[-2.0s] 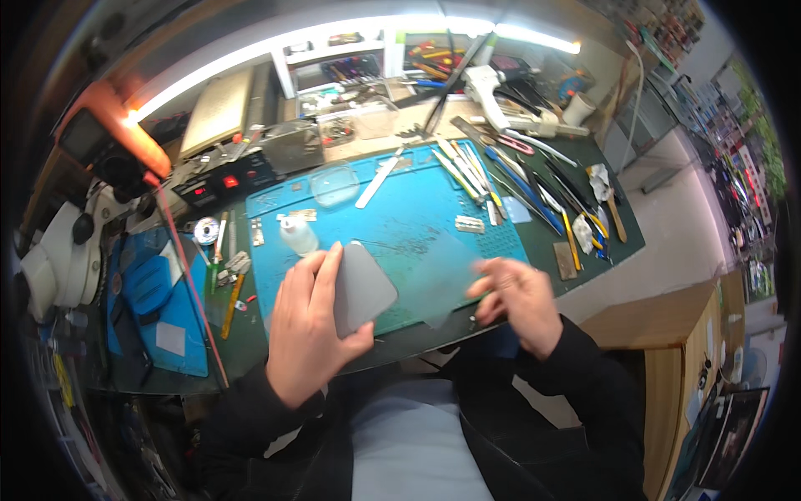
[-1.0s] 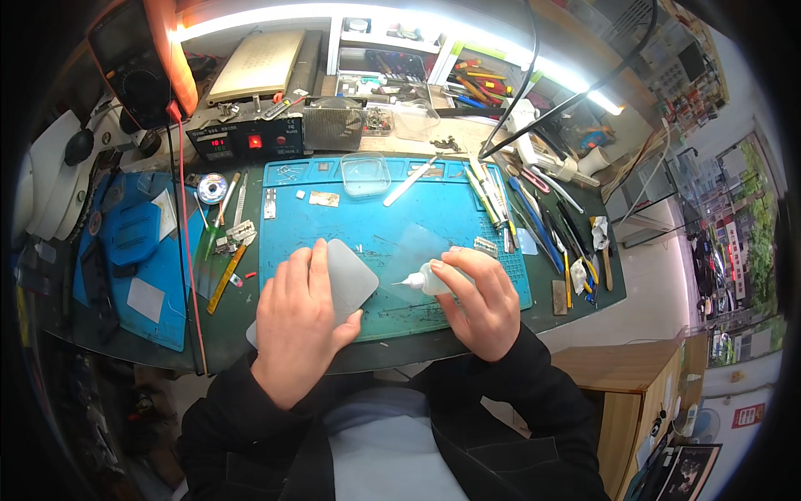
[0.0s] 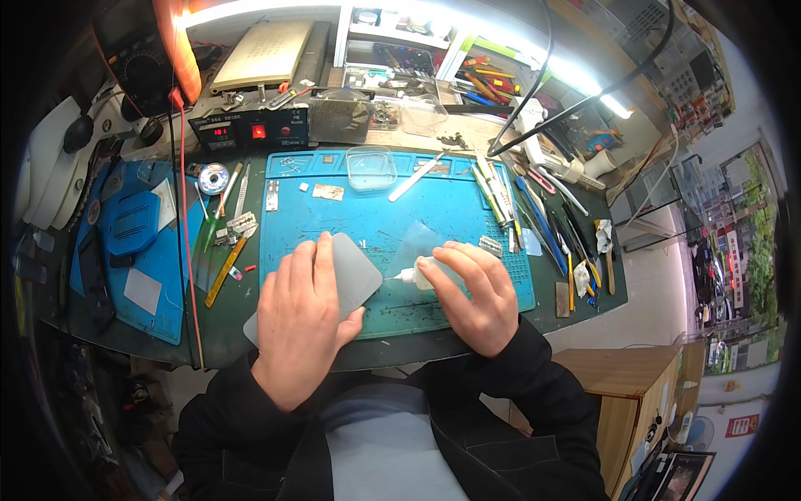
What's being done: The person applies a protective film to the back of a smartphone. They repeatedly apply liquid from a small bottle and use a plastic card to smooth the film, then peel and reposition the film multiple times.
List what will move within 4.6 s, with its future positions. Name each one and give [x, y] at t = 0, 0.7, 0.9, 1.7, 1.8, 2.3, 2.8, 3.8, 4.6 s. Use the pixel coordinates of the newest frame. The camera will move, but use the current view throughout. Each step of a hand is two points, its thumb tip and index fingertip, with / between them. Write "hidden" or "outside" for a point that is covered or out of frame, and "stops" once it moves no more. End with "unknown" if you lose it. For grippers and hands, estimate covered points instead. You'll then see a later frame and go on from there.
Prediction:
silver-gray smartphone: [333, 283] [336, 260] [337, 253] [340, 260] [340, 261] [340, 262] [338, 261] [337, 262] [328, 265]
small needle-tip squeeze bottle: [428, 274] [466, 193] stops
translucent plastic sheet: [417, 254] [421, 209] [421, 215] [431, 230] [430, 231] [428, 235] [425, 236] [422, 240] [402, 245]
left hand: [346, 313]/[326, 236] [356, 284]/[321, 195] [355, 280]/[327, 186] [346, 284]/[333, 189] [346, 285]/[333, 189] [345, 283]/[332, 189] [344, 281]/[330, 188] [348, 281]/[328, 189] [337, 291]/[307, 210]
right hand: [444, 284]/[428, 260] [452, 208]/[478, 175] [460, 241]/[478, 206] [397, 255]/[395, 253] [395, 256]/[393, 254] [392, 258]/[387, 256] [388, 259]/[381, 259] [384, 266]/[377, 266] [464, 215]/[494, 187]

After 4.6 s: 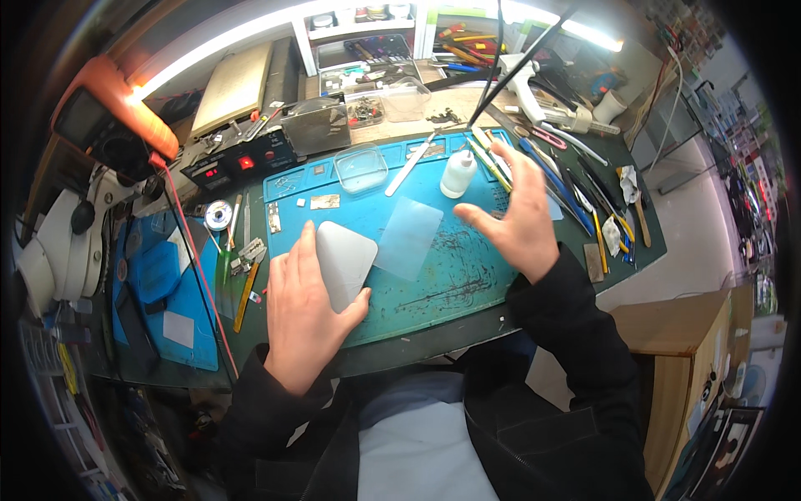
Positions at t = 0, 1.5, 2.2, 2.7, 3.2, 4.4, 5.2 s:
small needle-tip squeeze bottle: [458, 174] [450, 214] [457, 174] stops
translucent plastic sheet: [408, 238] [415, 249] [426, 223] [421, 226] [420, 229] [412, 235] [403, 239]
left hand: [354, 295]/[306, 226] [361, 301]/[315, 239] [368, 295]/[305, 226] [360, 301]/[306, 230] [359, 299]/[305, 227] stops
right hand: [466, 194]/[490, 157] [466, 229]/[457, 184] [430, 245]/[417, 243] [382, 254]/[384, 263] [379, 260]/[381, 270] [371, 265]/[375, 282] [416, 233]/[415, 257]

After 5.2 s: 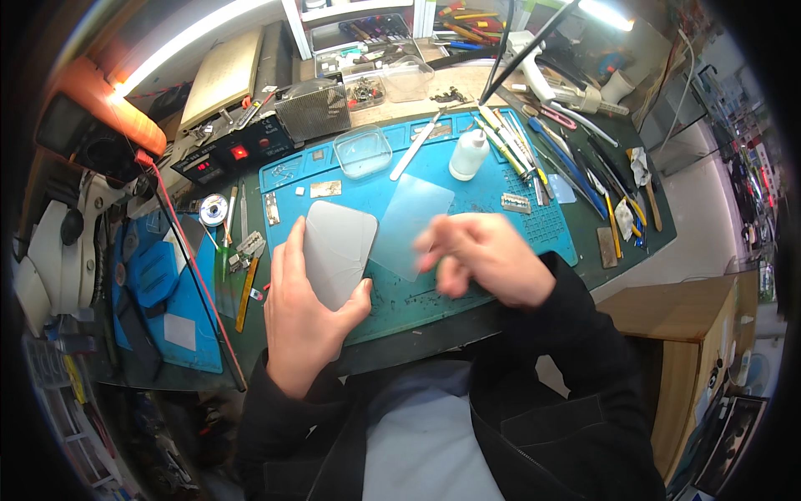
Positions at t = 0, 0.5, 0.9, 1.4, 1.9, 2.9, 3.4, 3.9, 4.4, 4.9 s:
silver-gray smartphone: [334, 259] [351, 254] [352, 254] [352, 253] [339, 251] [386, 287] [407, 295] stops
small needle-tip squeeze bottle: [468, 155] [476, 168] [433, 230] [429, 229] [468, 156] [461, 158] [461, 158] [461, 158] [290, 272] [302, 312]
translucent plastic sheet: [412, 225] [426, 238] [425, 245] [422, 246] [419, 218] [321, 207] [337, 232] stops
double-edge razor blade: [516, 203] [516, 203] hidden hidden hidden [504, 202] [512, 197] [539, 198] [412, 256] [407, 269]
left hand: [361, 287]/[301, 217] [366, 282]/[317, 215] [367, 283]/[319, 215] [369, 283]/[318, 215] [370, 278]/[307, 202] [347, 308]/[346, 275] [378, 328]/[402, 335] [455, 181]/[451, 128] [310, 295]/[282, 236] [318, 323]/[288, 282]
right hand: [428, 219]/[426, 244] [477, 194]/[482, 146] [463, 228]/[429, 207] [460, 226]/[428, 205] [460, 179]/[478, 139] [516, 213]/[518, 204] [525, 201]/[526, 196] [546, 207]/[544, 196] [431, 259]/[436, 252] [421, 266]/[426, 259]

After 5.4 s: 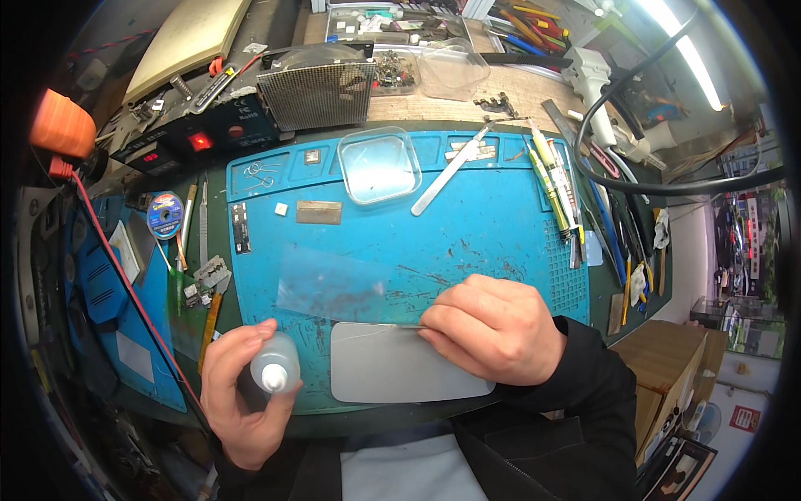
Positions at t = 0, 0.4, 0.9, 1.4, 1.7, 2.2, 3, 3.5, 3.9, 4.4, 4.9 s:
small needle-tip squeeze bottle: [275, 364] [272, 363] [287, 373] [306, 383] [305, 381] [302, 378] [301, 375] [300, 366] [316, 334] [327, 320] [325, 318]
double-edge razor blade: [412, 327] [411, 328] [407, 329] [406, 329] [401, 327] [404, 325] [402, 323] [402, 315] stops
left hand: [298, 381]/[259, 338] [297, 384]/[254, 336] [302, 386]/[269, 346] [320, 395]/[293, 356] [317, 392]/[293, 354] [316, 389]/[288, 350] [315, 387]/[288, 348] [297, 378]/[288, 339] [300, 353]/[315, 319] [299, 339]/[335, 308] [298, 337]/[334, 308]
right hand: [435, 329]/[433, 323] [436, 329]/[434, 324] [442, 337]/[432, 321] [440, 341]/[430, 326] [437, 338]/[429, 328] [430, 328]/[433, 323] [422, 325]/[427, 322] [415, 319]/[431, 319] stops

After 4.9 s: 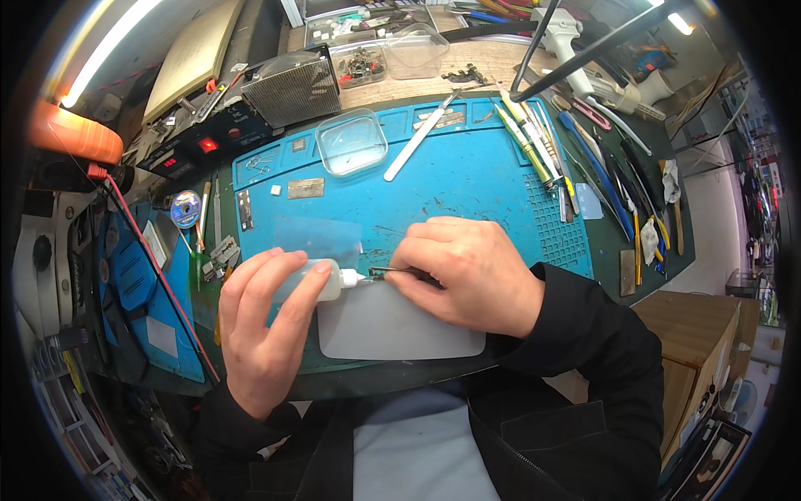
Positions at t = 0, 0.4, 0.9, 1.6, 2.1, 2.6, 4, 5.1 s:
small needle-tip squeeze bottle: [318, 281] [256, 297] stops
left hand: [298, 302]/[319, 266] [270, 319]/[230, 271] [319, 365]/[296, 346] [348, 355]/[320, 338] stops
right hand: [397, 276]/[410, 271] [403, 278]/[420, 281] [417, 290]/[424, 288] [403, 278]/[415, 275] [402, 273]/[417, 271] [402, 278]/[414, 271] [402, 285]/[407, 282] [390, 273]/[406, 264]

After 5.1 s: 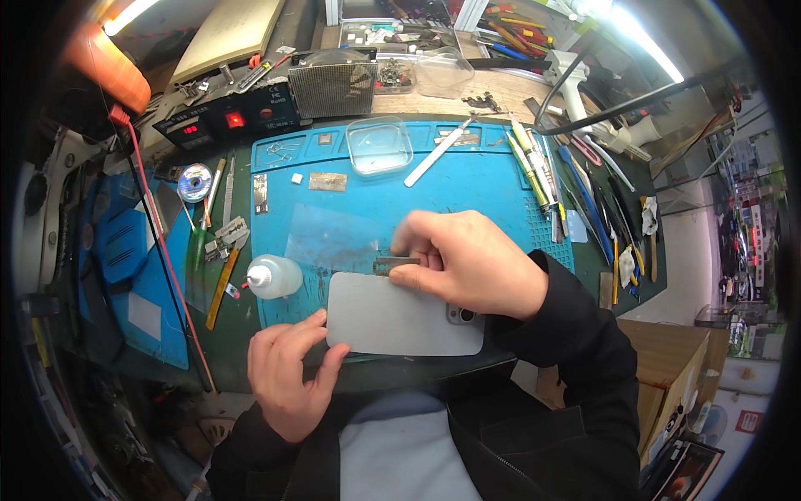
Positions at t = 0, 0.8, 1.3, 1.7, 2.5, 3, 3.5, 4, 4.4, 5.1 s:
silver-gray smartphone: [404, 314] [405, 316] [399, 272] [388, 247] [353, 252] [389, 260] stops
translucent plastic sheet: [334, 239] [334, 239] [389, 153] [450, 143] [371, 109] [432, 141] [502, 178] [504, 190] [503, 190] [491, 196]
double-edge razor blade: [392, 264] [461, 221] [461, 221] [461, 221] [461, 221] [461, 221] [461, 221] hidden hidden hidden
left hand: [343, 347]/[319, 333] [345, 360]/[318, 319] [387, 292]/[367, 235] [379, 202]/[405, 186] [358, 201]/[406, 209] [388, 204]/[392, 208] [400, 225]/[385, 192] [407, 237]/[386, 194] [411, 237]/[387, 193] [407, 236]/[383, 188]
right hand: [398, 273]/[412, 266] [426, 358]/[422, 272] [408, 327]/[451, 229] [522, 233]/[488, 208] [555, 189]/[454, 211] [439, 292]/[426, 297] [498, 242]/[473, 216] [472, 241]/[462, 242] [471, 242]/[461, 240] [465, 249]/[458, 240]

